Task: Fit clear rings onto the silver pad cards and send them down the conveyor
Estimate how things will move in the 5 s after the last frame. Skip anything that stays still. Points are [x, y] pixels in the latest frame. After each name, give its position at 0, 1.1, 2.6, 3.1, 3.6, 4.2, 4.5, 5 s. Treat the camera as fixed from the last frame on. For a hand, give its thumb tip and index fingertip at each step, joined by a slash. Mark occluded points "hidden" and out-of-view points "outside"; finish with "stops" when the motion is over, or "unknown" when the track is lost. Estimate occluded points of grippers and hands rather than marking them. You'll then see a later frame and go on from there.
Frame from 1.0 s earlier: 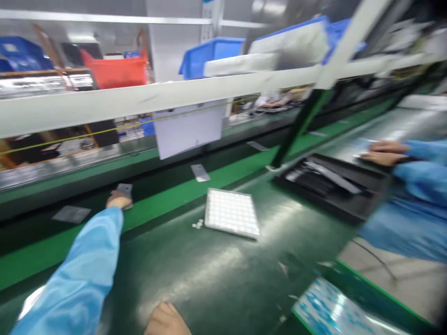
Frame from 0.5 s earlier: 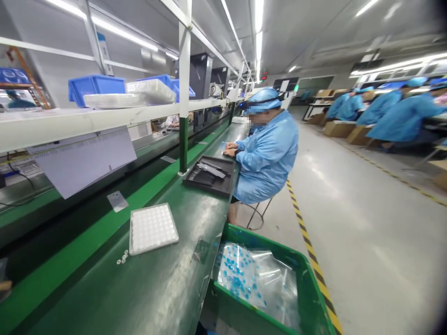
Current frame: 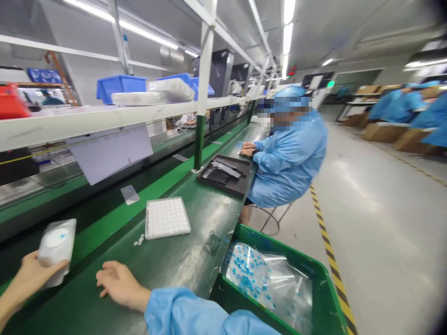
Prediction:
silver phone-back card: [56, 251] outside outside outside outside outside outside outside
left hand: [80, 261]/[63, 257] outside/[76, 325] [80, 330]/outside [87, 324]/[98, 333] [77, 327]/[97, 324] [91, 326]/[85, 309] outside/[123, 326] [118, 334]/outside
right hand: [86, 276]/[95, 272] outside [122, 299]/[118, 307] [205, 258]/[201, 251] outside/[136, 313] outside [124, 329]/outside outside

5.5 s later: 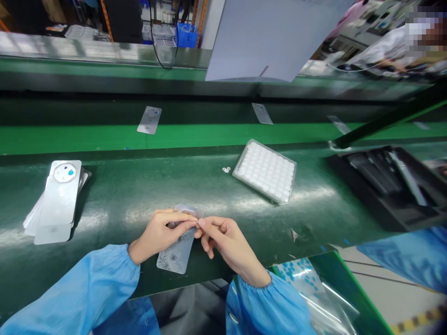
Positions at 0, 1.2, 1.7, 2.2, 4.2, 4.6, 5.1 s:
silver phone-back card: [177, 240] [181, 234] [180, 232] [181, 229] [104, 109] stops
silver phone-back card: [149, 119] [149, 119] [149, 119] [149, 119] [111, 103] [204, 239] [182, 235]
small clear ring: [198, 221] [194, 215] [192, 214] [193, 214] hidden hidden hidden
left hand: [195, 223]/[199, 222] [191, 223]/[189, 191] [191, 220]/[174, 183] [193, 218]/[176, 185] [141, 143]/[134, 148] [188, 204]/[181, 188] [188, 207]/[188, 196]
right hand: [198, 220]/[197, 235] [193, 216]/[193, 225] [191, 215]/[195, 227] [188, 215]/[199, 218] [195, 205]/[180, 205] [184, 218]/[182, 227] [196, 213]/[187, 207]

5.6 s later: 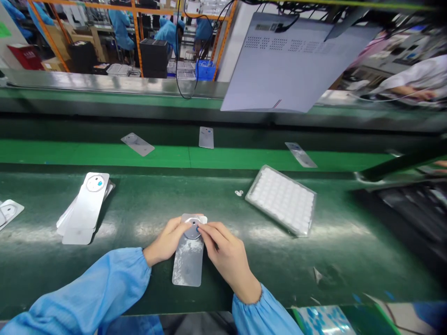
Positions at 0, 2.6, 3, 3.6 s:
silver phone-back card: [206, 138] [218, 117] [206, 125] [170, 223]
left hand: [194, 223]/[204, 220] [208, 135]/[202, 135] [199, 140]/[194, 140] [183, 205]/[180, 204]

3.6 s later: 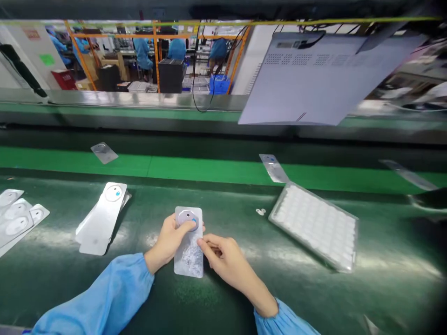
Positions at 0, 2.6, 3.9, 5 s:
silver phone-back card: [189, 242] [194, 256] [195, 260] [195, 260]
small clear ring: hidden [229, 221] [209, 241] [205, 236]
left hand: [200, 222]/[197, 220] [200, 231]/[201, 218] [207, 245]/[210, 238] [208, 247]/[185, 205]
right hand: [198, 240]/[204, 256] [231, 217]/[227, 226] [205, 242]/[209, 251] [205, 235]/[215, 249]

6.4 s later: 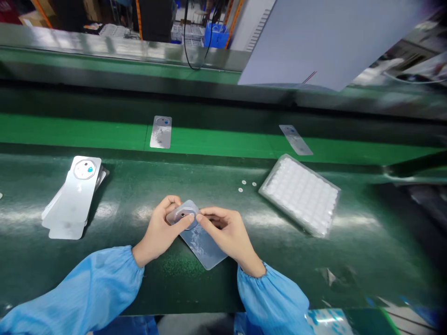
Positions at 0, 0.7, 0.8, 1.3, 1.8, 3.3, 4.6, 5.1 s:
silver phone-back card: [200, 236] [207, 238] [205, 237] [198, 236] [196, 242] [123, 104] stops
silver phone-back card: [161, 132] [161, 132] [161, 132] [161, 132] [161, 132] [158, 134] [185, 248] [184, 248]
left hand: [195, 215]/[181, 209] [200, 235]/[204, 227] [200, 236]/[204, 230] [199, 237]/[204, 231] [200, 231]/[203, 223] [172, 153]/[170, 147] [194, 219]/[200, 224] [192, 216]/[198, 220]
right hand: [195, 217]/[193, 220] [203, 231]/[201, 234] [203, 232]/[201, 237] [203, 233]/[203, 239] [202, 233]/[204, 240] [200, 188]/[188, 188] [203, 227]/[196, 224] [205, 225]/[196, 220]

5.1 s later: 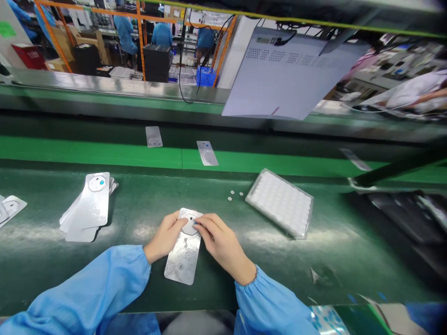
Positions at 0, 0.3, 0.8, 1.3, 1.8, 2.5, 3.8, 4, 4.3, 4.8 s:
silver phone-back card: [184, 247] [184, 246] [183, 245] [191, 239] [186, 239] [188, 235] [191, 239] [194, 243] [195, 242] [197, 248]
left hand: [190, 218]/[195, 222] [193, 220]/[196, 224] [190, 217]/[196, 212] [200, 221]/[193, 208] [199, 229]/[194, 211] [200, 223]/[193, 209] [202, 224]/[191, 211] [199, 226]/[195, 212] [199, 228]/[196, 211] [191, 230]/[198, 221]
right hand: [201, 224]/[193, 221] [199, 225]/[194, 227] [232, 228]/[227, 231] [365, 324]/[363, 321] [228, 200]/[223, 199] [225, 201]/[222, 197] [194, 231]/[190, 239] [194, 233]/[190, 237] [194, 233]/[192, 241] [194, 234]/[188, 237]

